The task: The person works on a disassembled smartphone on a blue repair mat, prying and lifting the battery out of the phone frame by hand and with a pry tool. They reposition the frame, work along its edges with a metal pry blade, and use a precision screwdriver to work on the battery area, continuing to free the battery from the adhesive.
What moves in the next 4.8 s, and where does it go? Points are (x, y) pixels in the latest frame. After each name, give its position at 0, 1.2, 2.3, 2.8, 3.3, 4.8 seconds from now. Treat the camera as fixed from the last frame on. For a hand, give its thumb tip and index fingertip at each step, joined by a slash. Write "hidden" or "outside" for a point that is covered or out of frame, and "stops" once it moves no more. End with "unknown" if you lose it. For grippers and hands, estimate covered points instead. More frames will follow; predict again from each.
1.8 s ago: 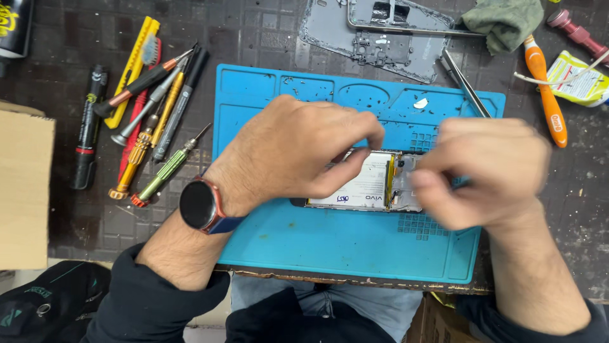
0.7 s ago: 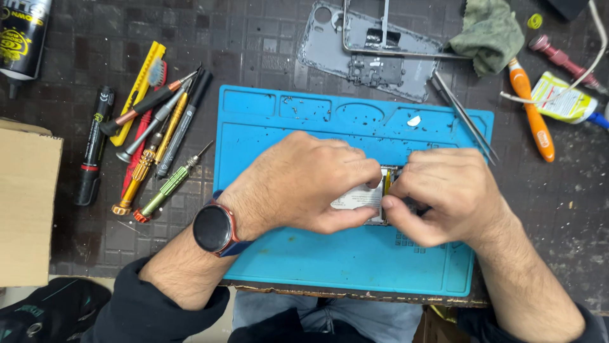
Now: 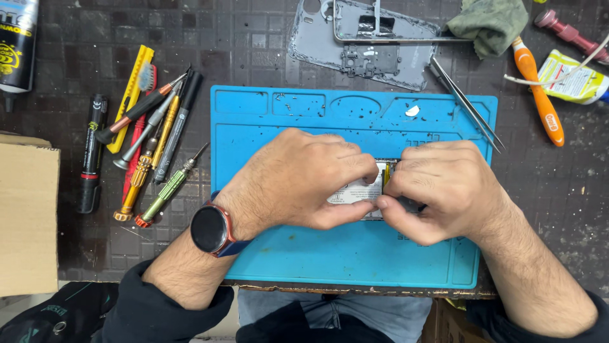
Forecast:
left hand: (371, 210)/(359, 179) (356, 231)/(373, 165) unknown
right hand: (386, 198)/(407, 197) (447, 105)/(466, 96) (368, 226)/(366, 169) (370, 228)/(365, 171) (376, 224)/(375, 156) (384, 227)/(375, 154)

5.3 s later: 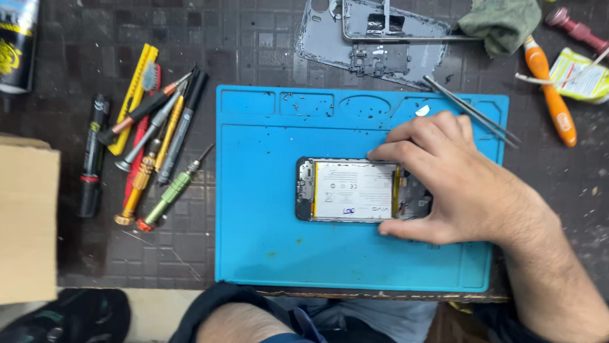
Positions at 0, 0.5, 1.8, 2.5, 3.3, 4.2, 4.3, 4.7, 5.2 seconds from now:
metal tweezers: (471, 111) (471, 111) (471, 111) (471, 111) (471, 111) (471, 111) (471, 111) (468, 107) (487, 99)
right hand: (387, 228)/(377, 156) (397, 231)/(377, 159) (385, 208)/(389, 135) (391, 218)/(390, 141) (396, 218)/(385, 140) (568, 71)/(548, 74) (549, 73)/(542, 68) (443, 110)/(462, 102) (469, 85)/(477, 75)

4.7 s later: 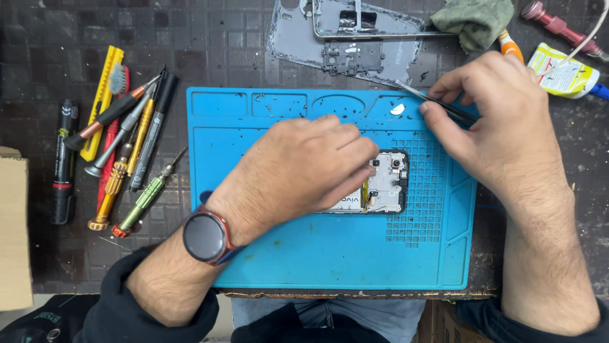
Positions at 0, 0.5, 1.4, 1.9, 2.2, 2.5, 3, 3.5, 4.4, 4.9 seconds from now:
metal tweezers: (442, 105) (458, 92) (487, 68) stops
black motherboard cover plate: (352, 57) (352, 57) (352, 35) (368, 51) (376, 53) (417, 25) (422, 135) (399, 159) (389, 184) (390, 181)
grey phone back cover: (344, 42) (344, 42) (338, 46) (332, 50) (347, 53) stops
left hand: (369, 175)/(353, 161) (363, 181)/(356, 173) (389, 232)/(374, 230) (390, 224)/(376, 223) (381, 199)/(370, 206) (372, 164)/(374, 159) (397, 165)/(385, 127) (379, 154)/(374, 138) (375, 183)/(363, 175) (377, 180)/(363, 171)
right hand: (425, 106)/(444, 97) (452, 79)/(459, 70) (364, 81)/(389, 31) (363, 78)/(394, 23) (384, 67)/(401, 45) (463, 17)/(465, 13) (440, 123)/(435, 92) (409, 212)/(417, 113) (405, 222)/(403, 151) (407, 220)/(404, 149)

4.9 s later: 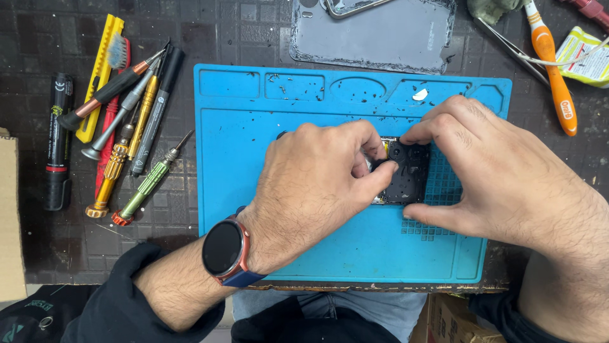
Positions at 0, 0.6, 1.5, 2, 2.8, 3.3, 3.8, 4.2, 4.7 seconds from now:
silver phone mid-frame: (360, 7) (360, 7) (360, 7) (360, 7) (360, 7) (360, 7) outside outside (402, 5)
green cleaning cloth: (494, 10) (494, 10) (494, 10) (494, 10) (494, 10) (494, 10) (494, 10) outside (456, 41)
left hand: (390, 171)/(374, 161) (391, 170)/(375, 159) (392, 172)/(374, 155) (396, 189)/(385, 176) (394, 195)/(385, 174) (394, 189)/(379, 179) (406, 194)/(384, 190) (415, 174)/(417, 163) (342, 99)/(245, 46)
right hand: (417, 212)/(417, 139) (416, 209)/(417, 138) (418, 194)/(421, 148) (416, 193)/(419, 138) (421, 153)/(434, 119) (450, 83)/(457, 70) (412, 27)/outside (416, 31)/(415, 20) outside

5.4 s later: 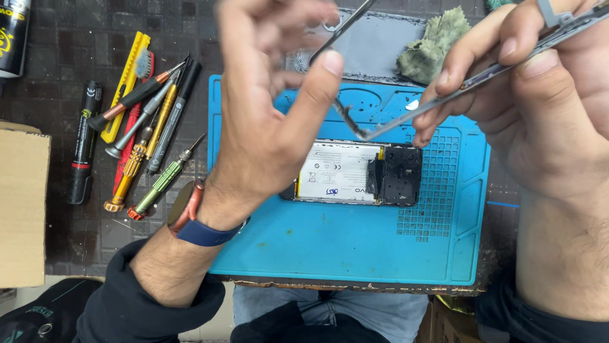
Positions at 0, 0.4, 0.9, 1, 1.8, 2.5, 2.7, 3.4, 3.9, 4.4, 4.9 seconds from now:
silver phone mid-frame: (457, 57) (445, 55) (443, 102) (445, 109) (383, 174) (364, 161) (361, 163) (359, 172) stops
left hand: (332, 59)/outside (317, 48)/(334, 28) (317, 85)/(342, 64) (315, 98)/(345, 71) (325, 195)/(327, 179) (357, 200)/(359, 120) (345, 210)/(351, 118) (334, 217)/(340, 133) (328, 218)/(337, 135) (323, 205)/(335, 139) (318, 200)/(336, 143)
right hand: (540, 54)/(514, 57) (523, 100)/(488, 72) (565, 47)/(487, 67) (563, 52)/(488, 80) (481, 210)/(425, 133) (422, 211)/(419, 126) (423, 217)/(418, 129) (429, 218)/(412, 131) (428, 218)/(404, 135) (421, 224)/(391, 137) (414, 219)/(389, 136)

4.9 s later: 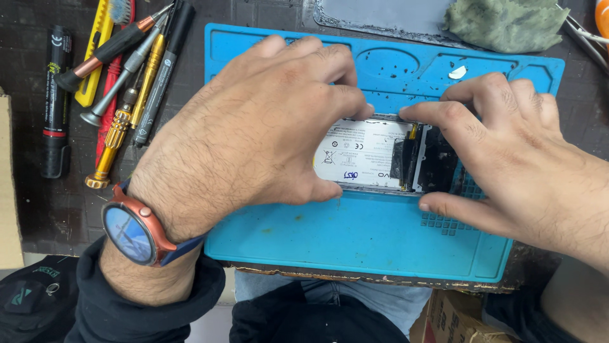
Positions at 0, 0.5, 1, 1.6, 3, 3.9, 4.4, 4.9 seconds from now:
left hand: (331, 182)/(355, 117) (304, 183)/(339, 126) (304, 175)/(315, 102) (300, 137)/(291, 107) (300, 136)/(290, 107) (302, 131)/(293, 105) (278, 157)/(286, 139) (278, 156)/(285, 148)
right hand: (432, 203)/(414, 110) (432, 207)/(411, 116) (426, 208)/(406, 121) (428, 203)/(410, 117) (448, 209)/(436, 110) (441, 208)/(430, 111) (438, 212)/(428, 117) (427, 205)/(426, 118)

